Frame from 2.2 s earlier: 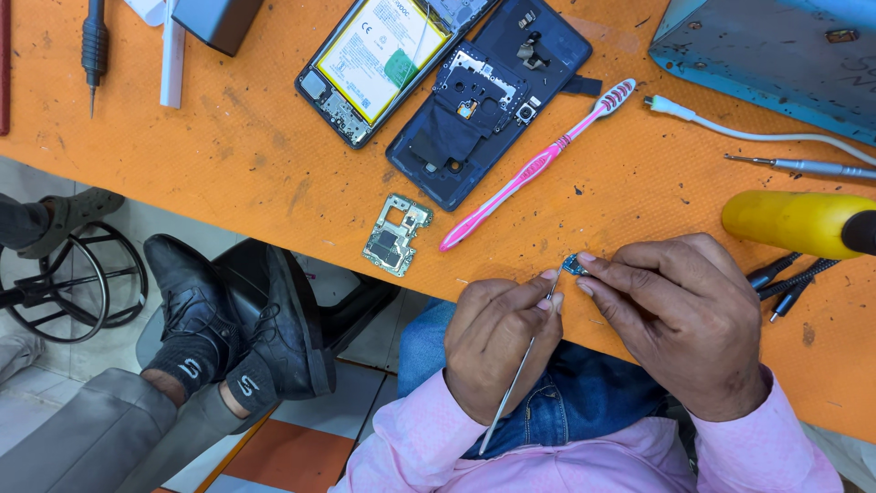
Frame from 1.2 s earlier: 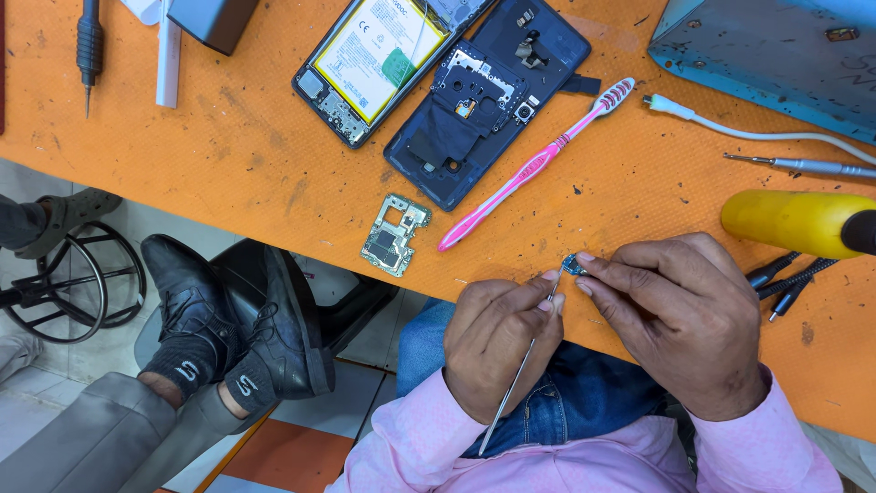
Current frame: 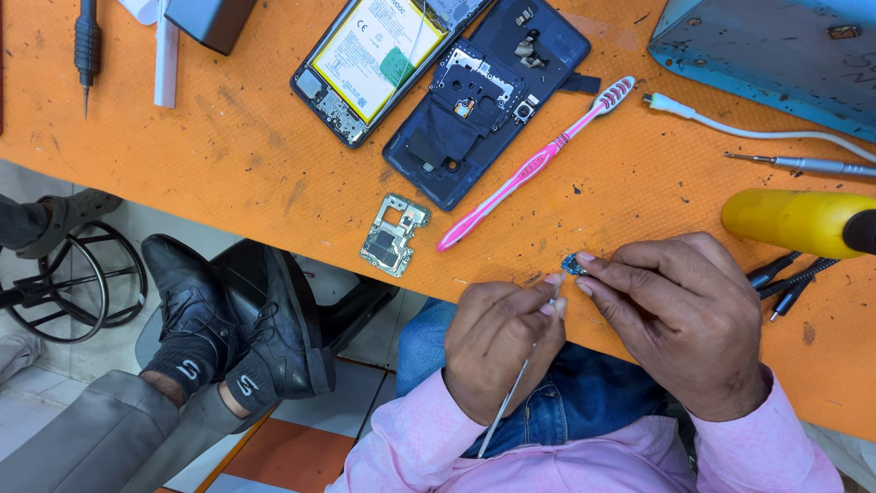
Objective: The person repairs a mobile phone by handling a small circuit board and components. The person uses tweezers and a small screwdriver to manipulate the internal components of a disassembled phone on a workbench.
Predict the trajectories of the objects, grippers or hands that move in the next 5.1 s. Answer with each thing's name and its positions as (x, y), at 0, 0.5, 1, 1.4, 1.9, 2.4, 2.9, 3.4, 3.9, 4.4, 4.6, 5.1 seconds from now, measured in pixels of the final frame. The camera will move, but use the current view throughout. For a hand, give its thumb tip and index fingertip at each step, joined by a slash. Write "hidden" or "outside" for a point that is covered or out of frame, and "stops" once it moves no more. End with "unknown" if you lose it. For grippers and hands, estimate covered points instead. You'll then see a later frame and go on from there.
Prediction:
metal tweezers: (524, 366) (522, 367) (521, 364) (522, 367) (523, 366) (527, 371) (523, 365) (526, 369) (533, 347) (535, 365) (534, 363) (495, 346)
small blue circuit board: (576, 266) (573, 265) (575, 266) (575, 266) (575, 266) (574, 266) (578, 268) (575, 269) (583, 265) (587, 265) (589, 263) (595, 265)
left hand: (561, 306)/(545, 320) (558, 304)/(541, 322) (557, 306)/(540, 322) (556, 304)/(543, 320) (559, 307)/(544, 321) (561, 306)/(545, 322) (559, 305)/(545, 324) (561, 307)/(548, 316) (565, 303)/(552, 318) (565, 301)/(555, 317) (564, 298)/(554, 314) (540, 300)/(525, 294)
right hand: (584, 281)/(595, 265) (584, 281)/(596, 265) (584, 280)/(595, 263) (583, 283)/(594, 263) (584, 281)/(597, 266) (583, 283)/(598, 267) (586, 284)/(598, 268) (584, 286)/(597, 268) (591, 286)/(598, 261) (601, 288)/(606, 262) (600, 287)/(608, 263) (607, 290)/(623, 252)

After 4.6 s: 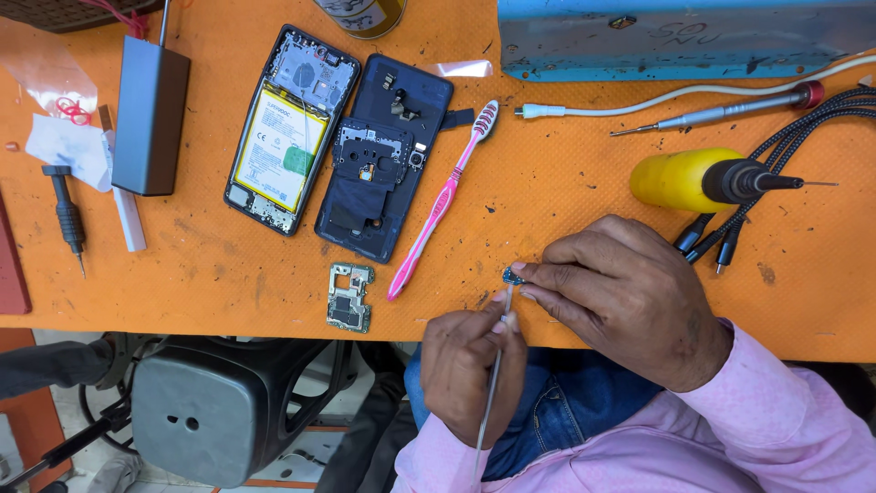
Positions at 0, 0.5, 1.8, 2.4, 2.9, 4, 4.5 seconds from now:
metal tweezers: (491, 385) (449, 379) (500, 370) (491, 369) (495, 371) (475, 371) (477, 371)
small blue circuit board: (516, 277) (520, 278) (515, 277) (513, 280) (512, 280) (535, 273) (535, 273)
left hand: (510, 313)/(495, 335) (487, 322)/(461, 324) (512, 314)/(501, 324) (508, 310)/(498, 323) (507, 313)/(497, 327) (498, 308)/(479, 302) (496, 315)/(485, 311)
right hand: (532, 296)/(529, 273) (539, 297)/(537, 261) (545, 303)/(535, 276) (541, 306)/(537, 281) (540, 305)/(535, 278) (791, 144)/(811, 107) (755, 133)/(770, 124)

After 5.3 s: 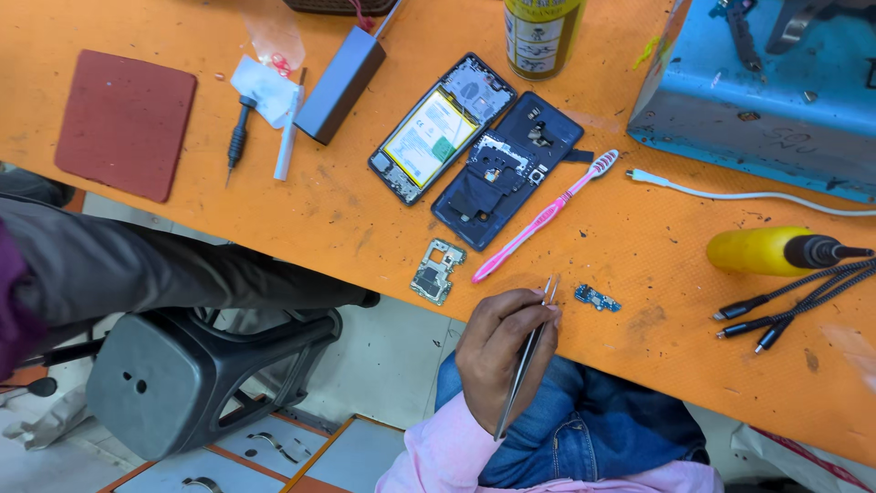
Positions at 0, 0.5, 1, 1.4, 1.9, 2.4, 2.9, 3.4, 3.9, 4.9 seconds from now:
metal tweezers: (524, 359) (525, 363) (522, 366) (522, 365) (534, 375) (533, 371) (527, 368) (532, 383) stops
silver screwdriver with red cap: (745, 301) (720, 356) (685, 353) (680, 353) (682, 355) (683, 354) (680, 341) stops
left hand: (552, 320)/(545, 309) (552, 324)/(543, 312) (560, 332)/(549, 327) (563, 334)/(550, 328) (567, 335)/(553, 334) (568, 335)/(553, 332) (568, 330)/(551, 326) (577, 334)/(569, 322) (574, 327)/(563, 322) (577, 325)/(562, 328)
right hand: (753, 331)/(759, 313) (684, 341)/(686, 312) (629, 335)/(629, 313) (623, 332)/(624, 317) (622, 329)/(626, 316) stops

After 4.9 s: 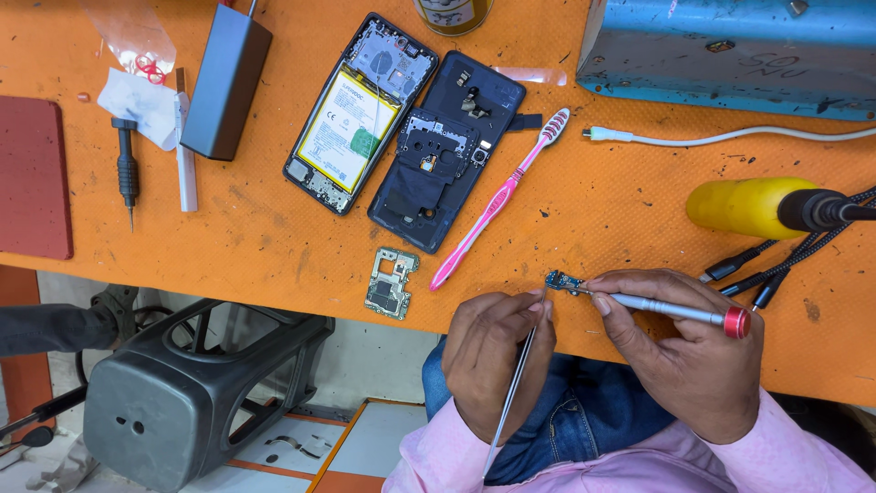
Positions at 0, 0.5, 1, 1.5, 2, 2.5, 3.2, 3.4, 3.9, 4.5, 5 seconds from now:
metal tweezers: (515, 383) (516, 389) (523, 391) (479, 439) (485, 458) (487, 457) (495, 414) (514, 398) stops
silver screwdriver with red cap: (662, 307) (661, 306) (665, 306) (578, 385) (564, 418) (557, 411) (599, 348) (629, 324) (644, 327) (652, 328) (652, 325)
left hand: (551, 309)/(533, 320) (550, 308)/(534, 318) (552, 314)/(541, 322) (499, 397)/(489, 399) (496, 428)/(488, 431) (498, 428)/(491, 429) (515, 370)/(509, 361) (529, 343)/(522, 333) (533, 331)/(518, 342) stops
right hand: (599, 298)/(602, 285) (598, 299)/(602, 283) (603, 300)/(605, 285) (538, 386)/(539, 374) (530, 417)/(530, 409) (528, 413)/(526, 404) (562, 347)/(563, 342) (583, 319)/(585, 310) (585, 317)/(588, 301) stops

